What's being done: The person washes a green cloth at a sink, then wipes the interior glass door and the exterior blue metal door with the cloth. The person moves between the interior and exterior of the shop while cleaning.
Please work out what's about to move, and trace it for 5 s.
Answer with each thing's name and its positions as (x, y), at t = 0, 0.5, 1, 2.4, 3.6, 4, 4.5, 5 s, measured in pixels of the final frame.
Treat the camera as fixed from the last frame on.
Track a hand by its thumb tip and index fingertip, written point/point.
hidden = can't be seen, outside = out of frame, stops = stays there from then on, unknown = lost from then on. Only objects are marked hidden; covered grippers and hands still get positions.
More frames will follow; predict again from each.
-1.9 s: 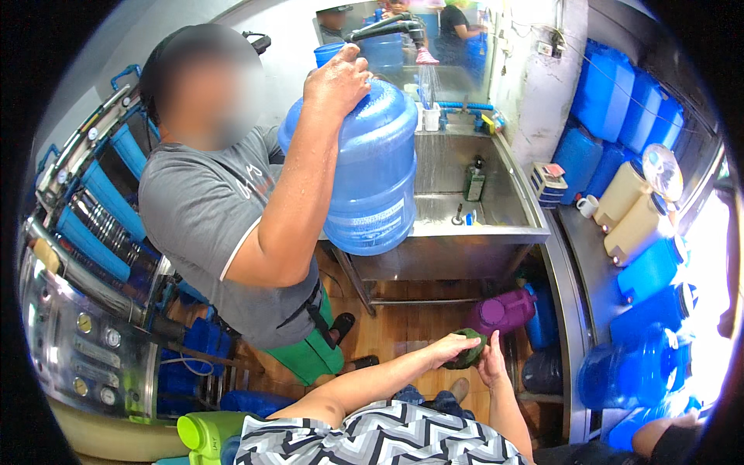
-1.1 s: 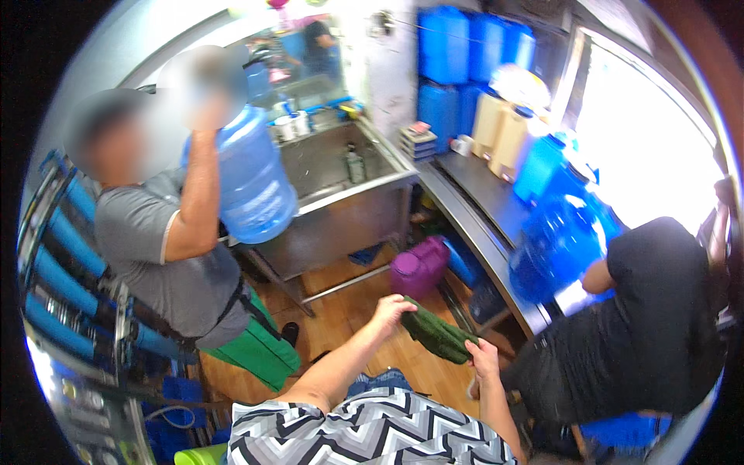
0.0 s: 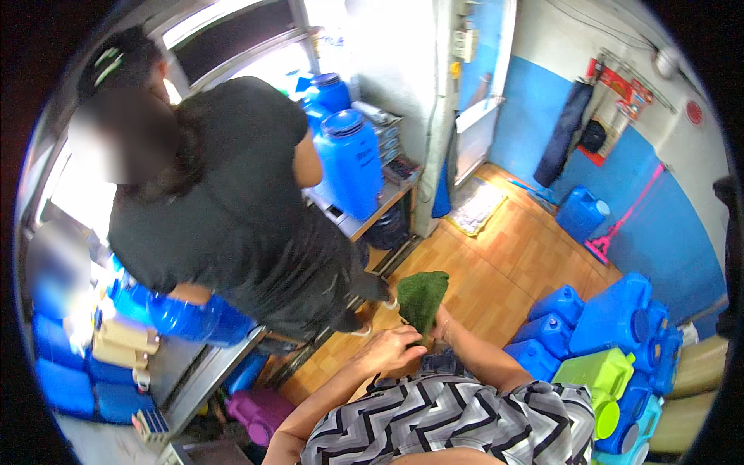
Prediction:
green cloth: (421, 298) (493, 242) (557, 195) (467, 10) outside (507, 1) (459, 21) (458, 48)
left hand: (417, 350)/(414, 345) (516, 280)/(510, 248) (474, 214)/(467, 205) (491, 162)/(480, 160) (496, 124)/(484, 125) (499, 141)/(487, 145) (493, 132)/(480, 133) (496, 127)/(484, 127)
right hand: (422, 294)/(418, 295) (507, 259)/(492, 257) (570, 188)/(559, 179) (461, 15)/(465, 2) outside outside (466, 28)/(461, 23) (462, 55)/(457, 50)

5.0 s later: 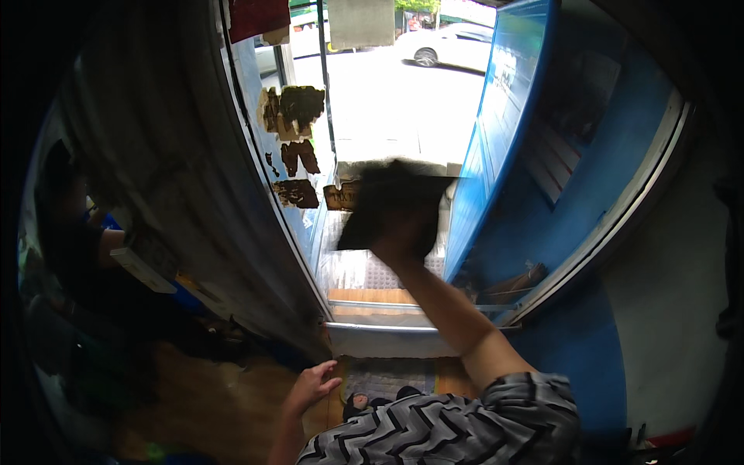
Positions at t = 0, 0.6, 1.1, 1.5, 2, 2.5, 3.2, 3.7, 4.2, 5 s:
green cloth: (393, 206) (565, 271) (325, 288) (525, 313) (342, 290) (495, 278) (649, 143) (303, 19) (257, 254) (254, 103)
left hand: (340, 382)/(334, 363) (339, 383)/(332, 366) (334, 387)/(327, 370) (345, 397)/(336, 381) (343, 394)/(334, 377) (339, 395)/(331, 378) (352, 377)/(346, 358) (328, 389)/(321, 372) (315, 396)/(307, 380) (333, 394)/(325, 377)
right hand: (390, 226)/(385, 210) (561, 268)/(557, 259) (332, 295)/(326, 296) (520, 322)/(517, 316) (352, 302)/(341, 298) (457, 274)/(464, 265) (628, 108)/(635, 101) outside (259, 264)/(246, 255) (246, 155)/(236, 135)

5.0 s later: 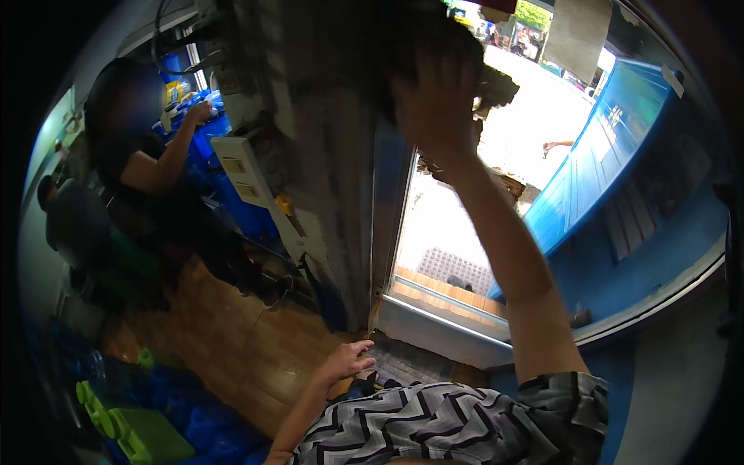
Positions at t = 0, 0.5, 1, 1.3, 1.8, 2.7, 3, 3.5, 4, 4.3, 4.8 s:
green cloth: (428, 60) (401, 270) outside hidden (693, 285) (550, 354) (537, 358) (501, 369) (366, 157) (283, 4) (353, 292)
left hand: (374, 363)/(371, 344) (377, 369)/(374, 352) (411, 343)/(413, 327) (410, 346)/(411, 332) (412, 358)/(414, 345) (401, 377)/(402, 363) (407, 393)/(408, 379) (395, 390)/(395, 376) (352, 383)/(350, 367) (337, 382)/(333, 366) (333, 400)/(328, 386)
right hand: (401, 104)/(398, 81) (411, 279)/(402, 269) unknown

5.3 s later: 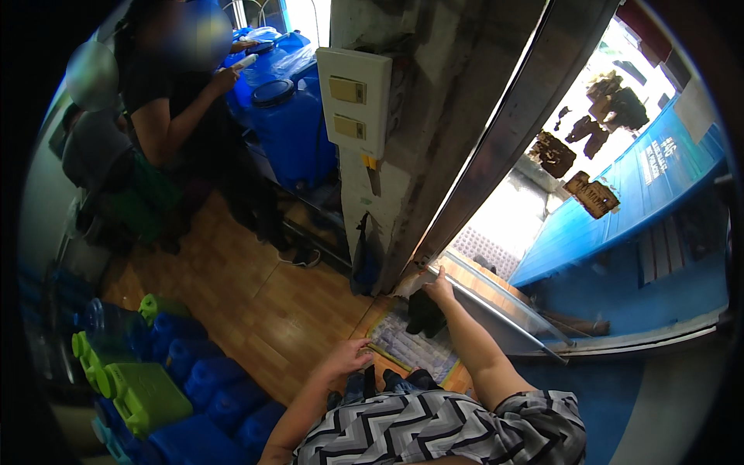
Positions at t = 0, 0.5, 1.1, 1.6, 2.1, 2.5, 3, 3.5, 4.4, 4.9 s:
green cloth: (425, 312) (420, 324) (416, 382) outside hidden hidden hidden hidden hidden hidden
metal-framed glass door: (587, 246) (577, 256) (555, 261) (568, 314) (569, 449) outside (588, 456) (563, 464) stops
left hand: (372, 359)/(369, 342) (412, 298)/(420, 271) (455, 303)/(422, 217) (408, 406)/(416, 365) outside outside outside (468, 373)/(477, 377) (463, 359)/(473, 361) (454, 366)/(464, 366)
right hand: (422, 286)/(440, 265) (425, 302)/(435, 283) (413, 364)/(432, 348) outside unknown

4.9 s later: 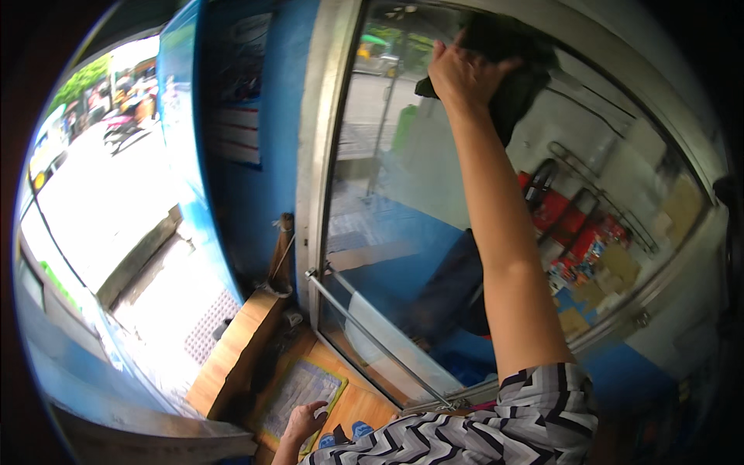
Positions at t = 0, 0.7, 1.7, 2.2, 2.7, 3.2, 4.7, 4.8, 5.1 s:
green cloth: (494, 67) (341, 269) (365, 259) (519, 123) (442, 376) (627, 249) (523, 26) (546, 35) (690, 150)
left hand: (326, 416)/(325, 405) (301, 445)/(295, 437) (314, 441)/(311, 432) (317, 424)/(315, 414) (324, 427)/(325, 416) (355, 418)/(358, 407) (327, 419)/(326, 410) (328, 419)/(328, 410) (335, 400)/(335, 389)
right hand: (446, 44)/(477, 27) (343, 286)/(337, 270) (370, 277)/(358, 259) (503, 136)/(496, 117) (427, 374)/(421, 367) (573, 250)/(598, 237) (483, 29)/(490, 11) (503, 40)/(509, 23) (675, 132)/(680, 121)

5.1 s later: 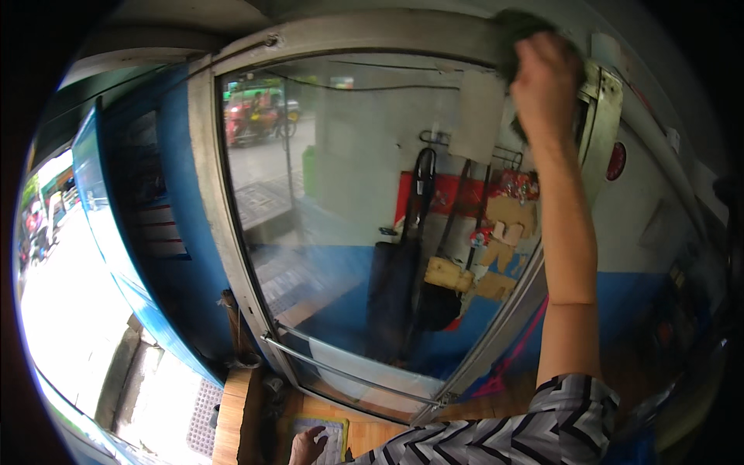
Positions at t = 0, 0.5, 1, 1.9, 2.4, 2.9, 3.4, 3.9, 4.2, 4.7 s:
green cloth: (537, 64) (542, 261) (445, 394) (287, 344) (207, 229) (236, 242) (241, 255) (206, 111) (204, 100) (226, 229)
left hand: (326, 439)/(322, 430) (343, 441)/(343, 431) (338, 456)/(337, 448) outside outside outside outside outside outside outside
right hand: (513, 57)/(514, 43) (516, 265)/(522, 254) (436, 407)/(427, 402) (295, 356)/(290, 351) (213, 229)/(215, 229) (241, 258)/(232, 245) (244, 249)/(246, 250) (204, 128)/(203, 119) (186, 104)/(190, 106) (221, 249)/(215, 227)

